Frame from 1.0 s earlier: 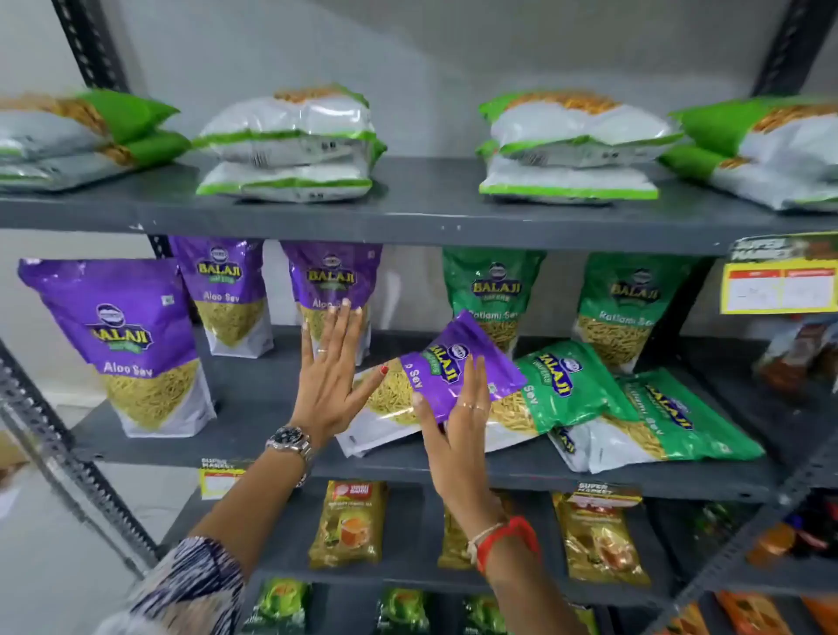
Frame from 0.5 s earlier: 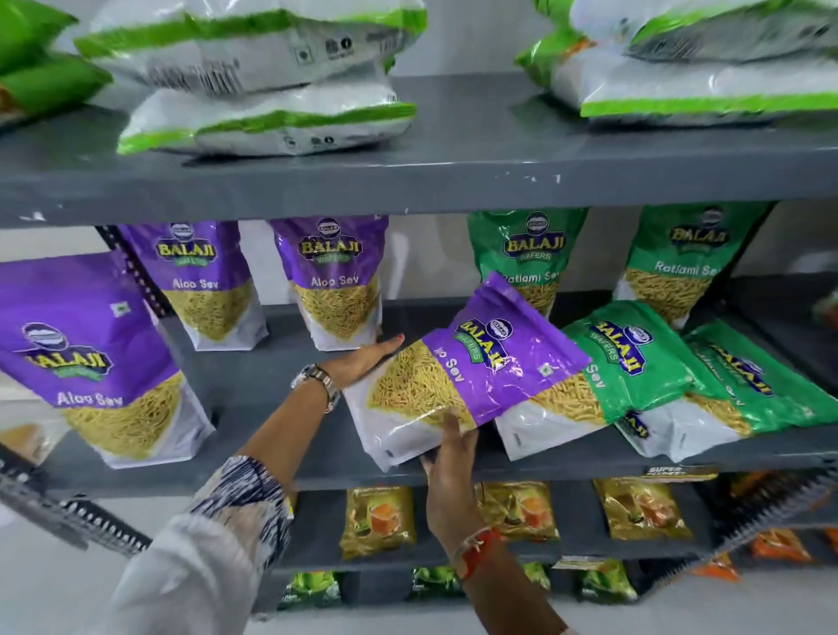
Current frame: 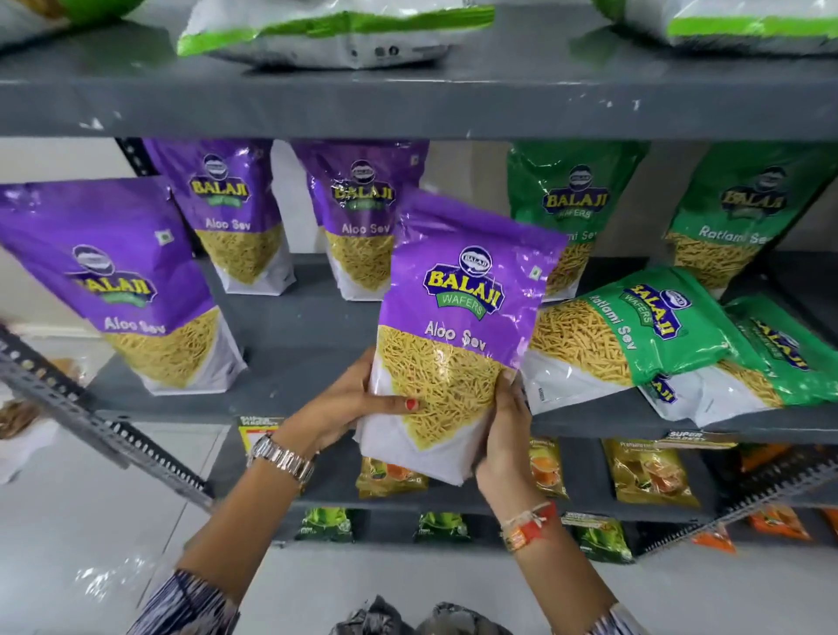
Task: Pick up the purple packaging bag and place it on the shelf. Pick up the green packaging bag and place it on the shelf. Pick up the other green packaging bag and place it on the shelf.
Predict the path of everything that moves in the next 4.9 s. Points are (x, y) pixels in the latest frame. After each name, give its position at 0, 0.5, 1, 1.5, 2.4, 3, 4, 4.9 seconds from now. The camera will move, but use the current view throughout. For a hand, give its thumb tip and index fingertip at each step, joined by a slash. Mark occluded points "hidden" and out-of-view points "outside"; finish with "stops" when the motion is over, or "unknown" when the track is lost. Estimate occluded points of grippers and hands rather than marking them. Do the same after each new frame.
purple Balaji Aloo Sev bag: (454, 334) (368, 311) (344, 292) (331, 292) stops
green Balaji Ratlami Sev bag: (628, 338) (628, 338) (628, 338) (628, 338) (608, 317) (567, 294) (574, 281) (601, 289)
green Balaji Ratlami Sev bag: (759, 367) (759, 367) (759, 367) (759, 367) (759, 367) (759, 367) (759, 367) (740, 360)
left hand: (419, 412)/(413, 356) (355, 427)/(336, 355) (337, 370)/(308, 307) (487, 324)/(477, 292) (579, 394)/(550, 345) (590, 370)/(525, 318) (529, 188)/(532, 172) (765, 353)/(689, 357)
right hand: (501, 370)/(483, 360) (437, 341)/(414, 345) (403, 316)/(386, 313) (574, 373)/(615, 388) (618, 408)/(632, 353) (590, 368)/(612, 310) (591, 359)/(602, 310) (754, 387)/(752, 400)

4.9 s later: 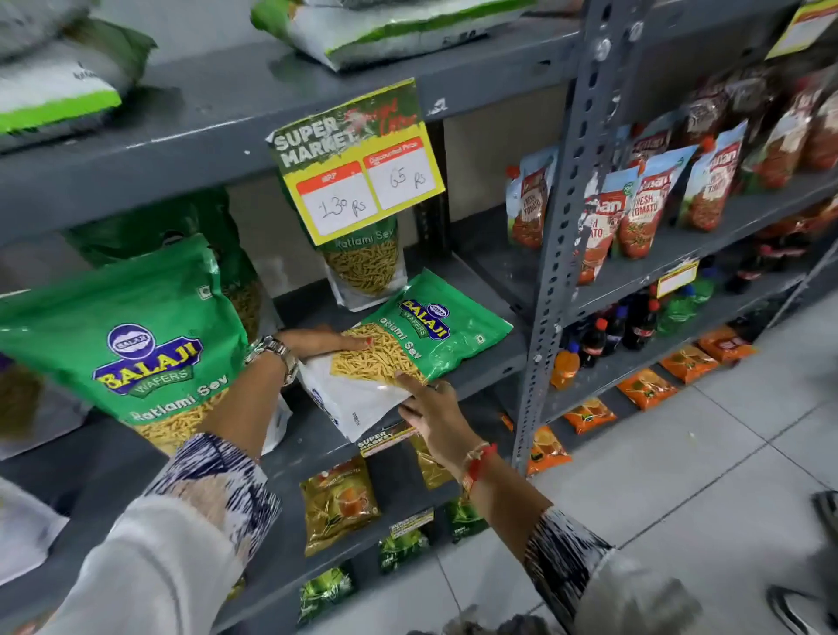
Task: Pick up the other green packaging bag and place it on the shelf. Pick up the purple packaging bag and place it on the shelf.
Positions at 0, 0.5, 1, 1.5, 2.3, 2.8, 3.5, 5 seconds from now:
green Balaji Ratlami Sev bag: (151, 367) (151, 367) (151, 367) (151, 367) (151, 367) (151, 367) (192, 365) (169, 374)
green Balaji Ratlami Sev bag: (399, 347) (410, 347) (402, 325) (385, 296) (404, 282) stops
left hand: (377, 347)/(361, 363) (404, 427)/(391, 389) (393, 385)/(377, 359) (389, 354)/(356, 326) (413, 373)/(367, 333) (183, 460)/(162, 460) (157, 428)/(168, 409) outside
right hand: (392, 376)/(414, 380) (430, 408)/(442, 370) (436, 362)/(435, 338) (423, 334)/(424, 303) (422, 357)/(439, 302) (298, 423)/(312, 369) (247, 438)/(283, 373) outside/(41, 462)

